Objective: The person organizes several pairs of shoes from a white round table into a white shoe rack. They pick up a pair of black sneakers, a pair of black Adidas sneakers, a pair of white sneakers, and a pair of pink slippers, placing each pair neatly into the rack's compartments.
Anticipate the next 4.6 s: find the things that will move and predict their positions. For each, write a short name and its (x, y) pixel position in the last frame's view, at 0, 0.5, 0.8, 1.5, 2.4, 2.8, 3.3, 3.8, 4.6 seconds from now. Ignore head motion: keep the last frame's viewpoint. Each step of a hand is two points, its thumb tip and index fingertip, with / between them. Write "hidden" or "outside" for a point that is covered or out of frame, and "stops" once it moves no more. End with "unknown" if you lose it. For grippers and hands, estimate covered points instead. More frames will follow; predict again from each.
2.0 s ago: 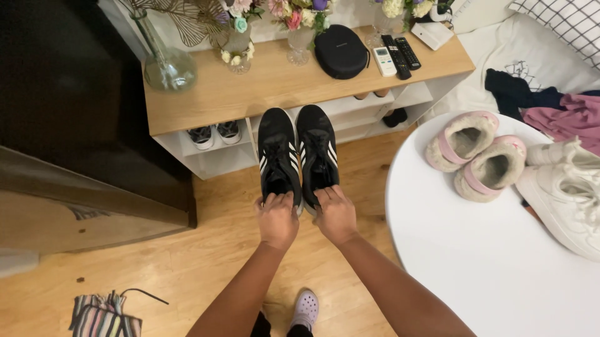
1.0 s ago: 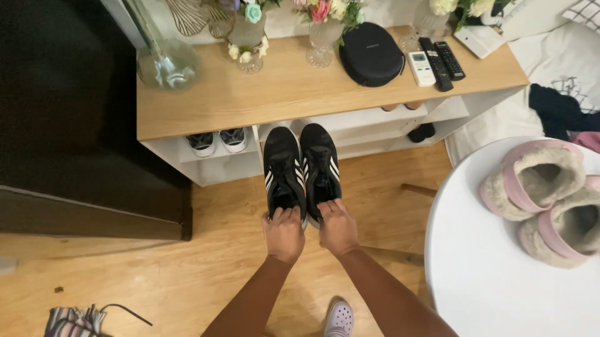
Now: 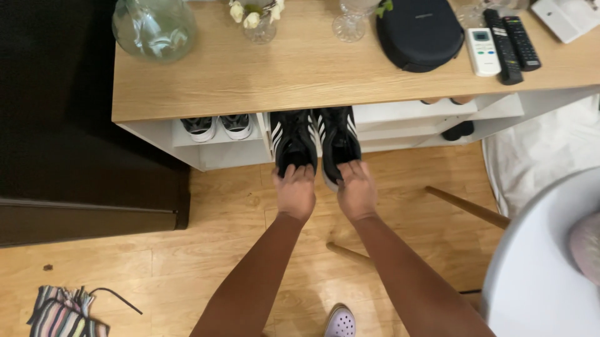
black Adidas sneaker: (293, 140) (293, 123) (291, 124) (295, 125) (296, 118) (297, 117) (295, 120) stops
black Adidas sneaker: (338, 139) (339, 126) (337, 125) (332, 124) (333, 118) (335, 116) (333, 117) (334, 118) (338, 119)
left hand: (306, 183)/(310, 167) (306, 155)/(308, 135) (301, 155)/(300, 138) (301, 180)/(306, 151) (310, 171)/(303, 136) (303, 173)/(309, 139) (305, 169)/(304, 137) (307, 167)/(306, 132) (303, 179)/(313, 135)
right hand: (342, 181)/(338, 167) (345, 155)/(339, 139) (342, 153)/(351, 128) (326, 167)/(341, 141) (325, 173)/(335, 135) (329, 173)/(325, 133) (325, 170)/(320, 130) (328, 171)/(322, 129) (330, 197)/(336, 154)

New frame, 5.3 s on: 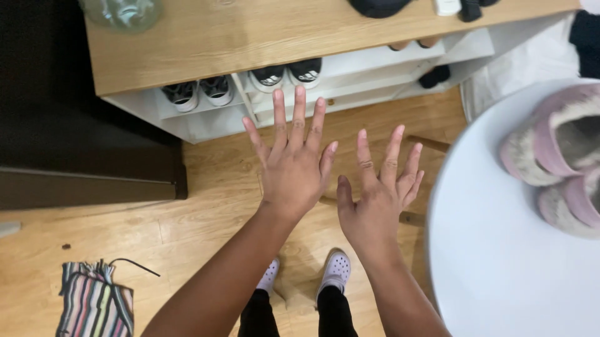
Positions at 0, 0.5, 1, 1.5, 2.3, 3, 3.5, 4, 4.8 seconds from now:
left hand: (334, 144)/(323, 99) (400, 168)/(403, 112) (509, 250)/(555, 195) (564, 262)/outside outside outside outside outside outside
right hand: (341, 182)/(358, 134) (397, 217)/(434, 176) (502, 277)/(563, 241) (580, 295)/outside outside outside outside outside outside

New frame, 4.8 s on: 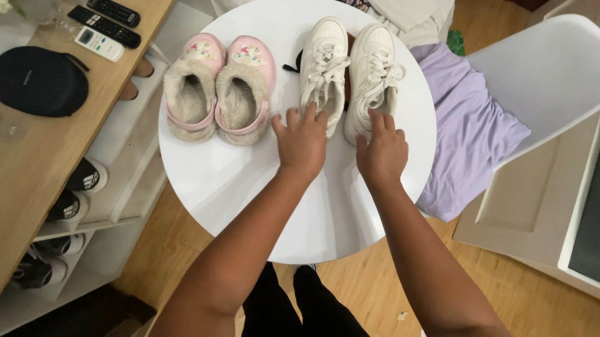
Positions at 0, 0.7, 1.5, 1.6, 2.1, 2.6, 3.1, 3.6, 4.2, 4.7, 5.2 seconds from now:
white sneaker: (324, 75) (243, 72) outside outside outside (20, 168) (84, 162) (92, 157) (92, 159) (97, 155) (94, 148)
white sneaker: (373, 81) (319, 61) (80, 107) (60, 111) (24, 127) (69, 134) (110, 135) (119, 129) (119, 129) (125, 130) (118, 124)
left hand: (319, 132)/(321, 115) (267, 145)/(271, 126) (119, 195)/(100, 178) (106, 199)/(85, 184) (79, 204)/(60, 195) (112, 193)/(105, 181) (150, 185)/(146, 174) (151, 177)/(146, 166) (151, 173)/(145, 166) (150, 171)/(145, 162) (142, 161)/(131, 149)
right hand: (361, 141)/(371, 113) (324, 140)/(333, 119) (161, 173)/(150, 147) (149, 177)/(137, 152) (115, 178)/(100, 158) (134, 172)/(125, 157) (161, 160)/(151, 150) (161, 150)/(154, 141) (162, 143)/(152, 136) (166, 146)/(157, 141) (150, 136)/(135, 127)

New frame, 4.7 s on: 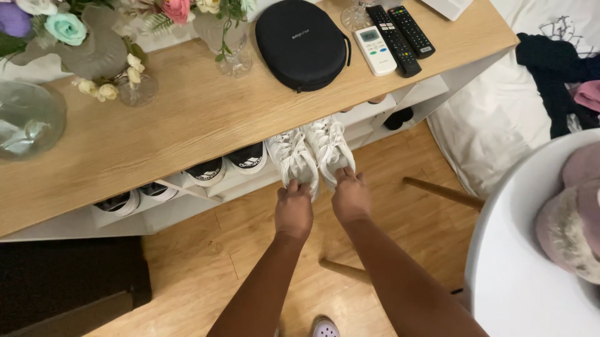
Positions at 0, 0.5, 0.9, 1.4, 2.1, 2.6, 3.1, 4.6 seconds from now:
white sneaker: (293, 159) (295, 152) (297, 151) (296, 145) (293, 142) (291, 139) stops
white sneaker: (331, 149) (329, 139) (329, 139) (330, 132) (328, 128) (328, 125) (326, 129) (323, 129)
left hand: (304, 201)/(306, 189) (304, 184)/(306, 164) (316, 193)/(308, 164) (318, 207)/(316, 175) (317, 200)/(314, 167) (315, 192)/(309, 160) (314, 186)/(306, 154) (310, 188)/(296, 154)
right hand: (341, 190)/(337, 178) (335, 168)/(331, 147) (333, 174)/(337, 143) (332, 178)/(331, 150) (325, 175)/(326, 148) (335, 178)/(323, 144) (337, 176)/(321, 143) (346, 202)/(365, 173)

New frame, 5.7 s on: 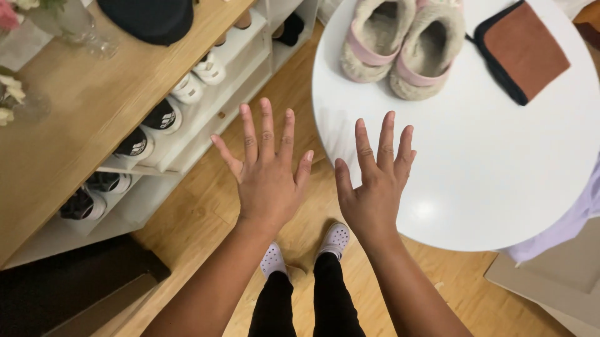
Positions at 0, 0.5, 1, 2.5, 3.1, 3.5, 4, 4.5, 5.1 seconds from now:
pink fur-lined clog: (378, 36) (378, 36) (378, 36) (375, 36) (362, 46) (344, 59) (317, 68) (272, 85) (231, 96)
pink fur-lined clog: (427, 47) (427, 47) (427, 47) (428, 42) (418, 49) (401, 57) (375, 62) (334, 76) (296, 91)
left hand: (311, 154)/(288, 112) (384, 133)/(369, 83) (393, 99)/(397, 41) (381, 95)/(376, 74) (372, 108)/(368, 87) (361, 122)/(353, 102) (340, 136)/(330, 117) (296, 157)/(284, 140) (250, 176)/(234, 158)
right hand: (337, 162)/(356, 123) (400, 146)/(429, 100) (411, 116)/(436, 68) (420, 104)/(424, 81) (415, 110)/(418, 87) (404, 119)/(404, 98) (383, 130)/(381, 108) (342, 151)/(336, 126) (298, 171)/(290, 146)

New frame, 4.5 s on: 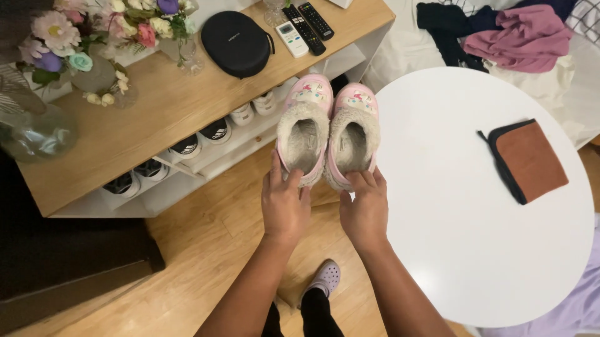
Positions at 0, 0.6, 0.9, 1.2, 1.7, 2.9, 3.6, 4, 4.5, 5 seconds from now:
pink fur-lined clog: (304, 129) (266, 130) (261, 134) (254, 140) (227, 155) (89, 205) (133, 226) (148, 226) (170, 220) (176, 214)
pink fur-lined clog: (353, 135) (317, 139) (312, 138) (306, 140) (276, 150) (141, 188) (166, 206) (175, 209) (191, 207) (196, 202)
left hand: (307, 190)/(301, 174) (266, 195)/(259, 178) (267, 197)/(259, 179) (266, 202)/(256, 185) (246, 214)/(234, 195) (117, 259)/(104, 247) (159, 258)/(148, 251) (170, 250)/(162, 245) (185, 242)/(181, 236) (190, 232)/(185, 227)
right hand: (344, 195)/(345, 175) (305, 201)/(305, 180) (306, 202)/(305, 180) (306, 203)/(302, 181) (286, 209)/(277, 189) (158, 243)/(148, 231) (189, 235)/(182, 232) (195, 233)/(189, 230) (205, 226)/(202, 225) (211, 220)/(205, 217)

